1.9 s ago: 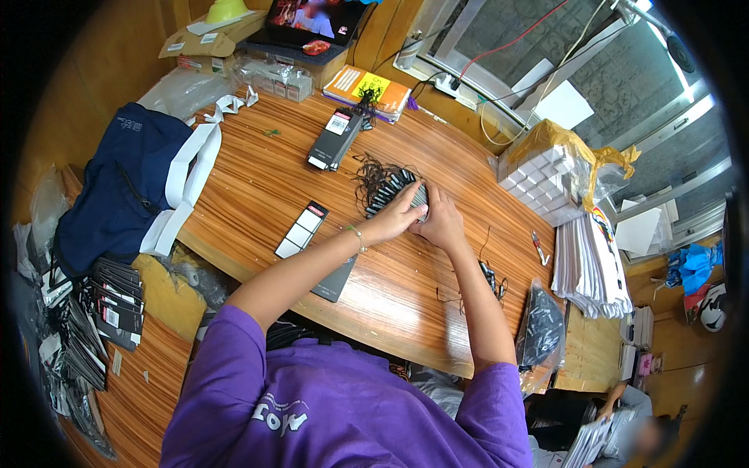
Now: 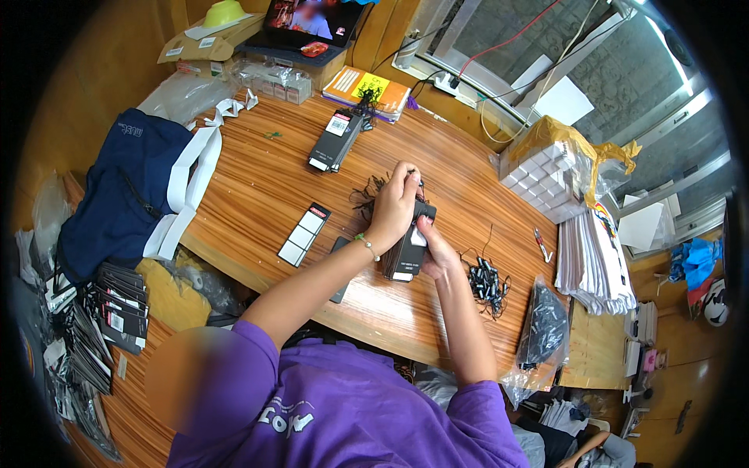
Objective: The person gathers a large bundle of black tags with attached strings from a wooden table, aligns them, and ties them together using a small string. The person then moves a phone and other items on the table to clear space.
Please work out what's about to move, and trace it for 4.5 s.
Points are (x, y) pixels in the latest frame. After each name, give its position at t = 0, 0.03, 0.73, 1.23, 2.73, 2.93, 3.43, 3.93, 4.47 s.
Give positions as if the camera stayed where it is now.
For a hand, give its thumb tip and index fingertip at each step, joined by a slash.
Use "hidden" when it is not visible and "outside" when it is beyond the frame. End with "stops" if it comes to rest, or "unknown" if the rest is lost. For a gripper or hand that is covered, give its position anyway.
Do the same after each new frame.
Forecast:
large bundle of black tags with strings: (408, 240) (408, 239) (446, 233) (480, 190) (490, 161) (497, 165) (507, 166) (524, 169) (522, 173)
left hand: (417, 173)/(417, 178) (416, 172)/(417, 176) (414, 164)/(415, 148) (472, 237)/(453, 151) (481, 234)/(456, 136) (448, 199)/(453, 171) (432, 208)/(435, 213) (432, 215)/(430, 198) (435, 211)/(439, 202)
right hand: (418, 217)/(405, 214) (418, 217)/(405, 214) (441, 234)/(435, 192) (513, 197)/(469, 167) (530, 149)/(471, 125) (539, 161)/(480, 127) (557, 176)/(497, 127) (567, 183)/(512, 127) (565, 186)/(508, 131)

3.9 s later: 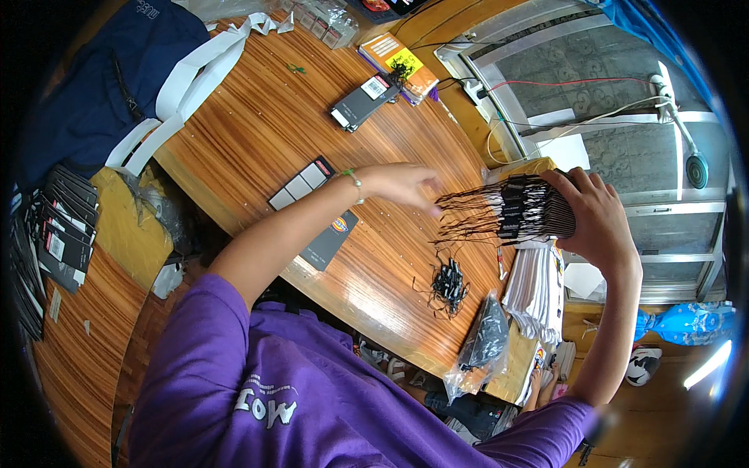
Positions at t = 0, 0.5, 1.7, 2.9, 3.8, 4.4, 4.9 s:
left hand: (437, 213)/(434, 195) (437, 209)/(442, 202) (450, 236)/(442, 227) (434, 208)/(432, 205) (453, 225)/(457, 223) (471, 239)/(469, 230) (458, 223)/(455, 220)

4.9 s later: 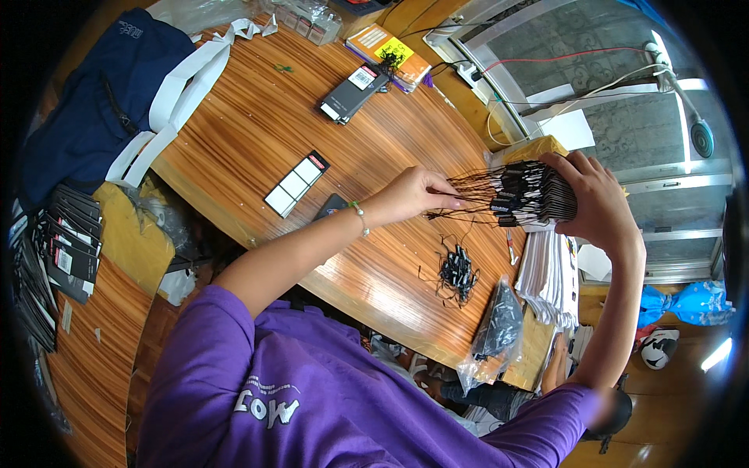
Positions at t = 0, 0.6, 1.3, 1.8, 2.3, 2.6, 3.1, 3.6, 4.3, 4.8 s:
large bundle of black tags with strings: (538, 194) (542, 196) (540, 197) (544, 200) (525, 192) (517, 199) (528, 195) (520, 147) (506, 149) (526, 130)
left hand: (458, 207)/(455, 204) (432, 207)/(431, 203) (444, 213)/(447, 209) (438, 234)/(456, 188) (482, 244)/(498, 148) (464, 221)/(465, 190) (417, 209)/(416, 179) (463, 286)/(476, 199) (384, 89)/(411, 91) (468, 262)/(459, 205)
right hand: (569, 222)/(548, 158) (569, 223)/(553, 160) (567, 221)/(550, 161) (570, 225)/(554, 164) (556, 214)/(530, 157) (552, 210)/(518, 163) (565, 217)/(537, 153) (552, 183)/(502, 110) (539, 186)/(485, 111) (556, 169)/(503, 90)

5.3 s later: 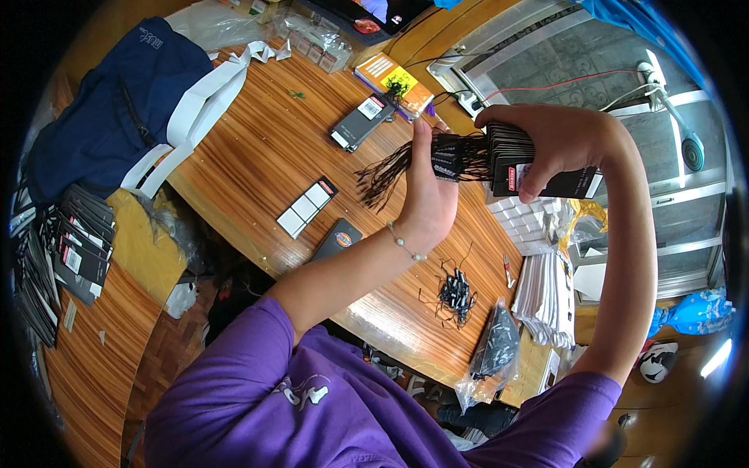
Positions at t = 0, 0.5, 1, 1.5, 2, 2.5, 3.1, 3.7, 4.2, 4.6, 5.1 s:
large bundle of black tags with strings: (506, 160) (494, 159) (484, 159) (442, 151) (348, 112) (319, 91) (271, 122) (266, 124) (266, 111) (267, 107) (278, 117)
smaller bundle of black tags with strings: (363, 122) (363, 122) (363, 122) (363, 122) (363, 122) (363, 122) (344, 123) (338, 118) (342, 110) stops
left hand: (412, 123)/(452, 125) (401, 114)/(420, 114) (390, 108)/(409, 108) (488, 62)/(483, 80) (419, 24)/(409, 41) outside/(381, 11) (324, 19)/(319, 39) (316, 20)/(314, 42) (326, 10)/(320, 30) (325, 10)/(317, 31) (334, 18)/(324, 40)
right hand: (534, 201)/(486, 128) (523, 195)/(478, 128) (506, 196)/(472, 128) (415, 171)/(458, 120) (304, 134)/(402, 86) (370, 137)/(385, 125) (350, 101)/(354, 106) (338, 96)/(377, 112) (329, 114)/(370, 96) (332, 126)/(366, 102) (334, 124)/(365, 105)

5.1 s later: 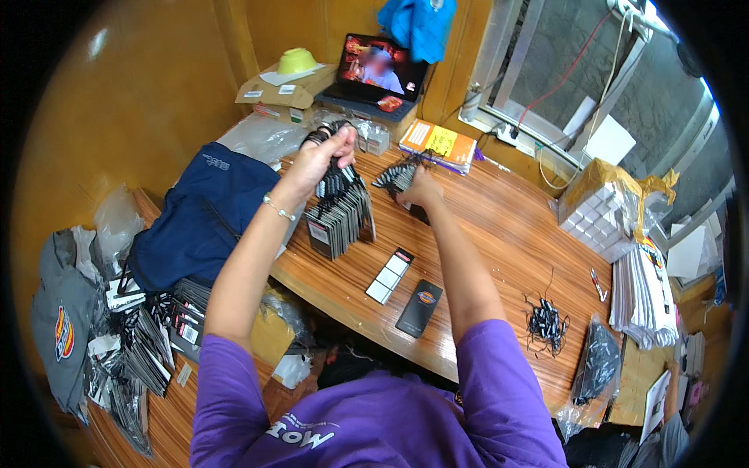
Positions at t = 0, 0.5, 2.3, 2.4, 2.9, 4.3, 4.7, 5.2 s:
large bundle of black tags with strings: (339, 215) (334, 237) (392, 257) (393, 257) (393, 254) (401, 257) (408, 254) (407, 250)
smaller bundle of black tags with strings: (404, 186) (441, 205) (445, 208) (450, 207) (457, 194) (468, 201) (462, 195) (461, 193)
left hand: (348, 127)/(350, 145) (355, 148)/(355, 168) (405, 172)/(409, 180) (407, 173)/(412, 181) (412, 171)/(416, 180) (442, 175)/(444, 187) (443, 171)/(450, 183) (442, 171)/(451, 183)
right hand: (399, 199)/(420, 173) (467, 176)/(456, 168) (501, 176)/(473, 161) (502, 174)/(476, 160) (504, 163)/(488, 153) (519, 194)/(469, 159) (517, 172)/(483, 155) (520, 166)/(492, 151)

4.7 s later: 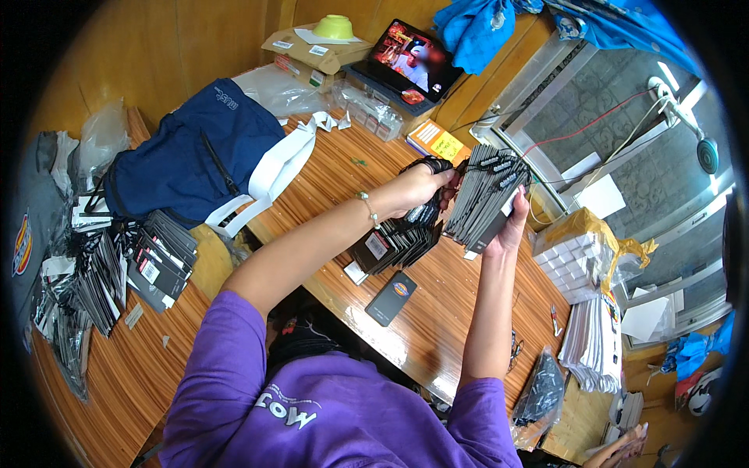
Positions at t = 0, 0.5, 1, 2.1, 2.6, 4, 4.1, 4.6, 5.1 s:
smaller bundle of black tags with strings: (485, 199) (489, 197) (489, 197) (489, 202) (495, 199) (512, 203) (505, 213) (492, 230) (492, 223)
left hand: (454, 174)/(457, 187) (453, 174)/(459, 186) (460, 179)/(466, 192) (464, 189)/(466, 202) (469, 186)/(470, 201) (461, 175)/(458, 189) (458, 170)/(456, 185) (462, 167)/(464, 185) (462, 173)/(468, 184)
right hand: (523, 195)/(496, 171) (529, 191)/(506, 171) (528, 188)/(494, 169) (522, 188)/(484, 174) (530, 191)/(510, 172) (541, 194)/(525, 181) (535, 206)/(518, 191) (525, 235)/(506, 205) (518, 247)/(500, 198)

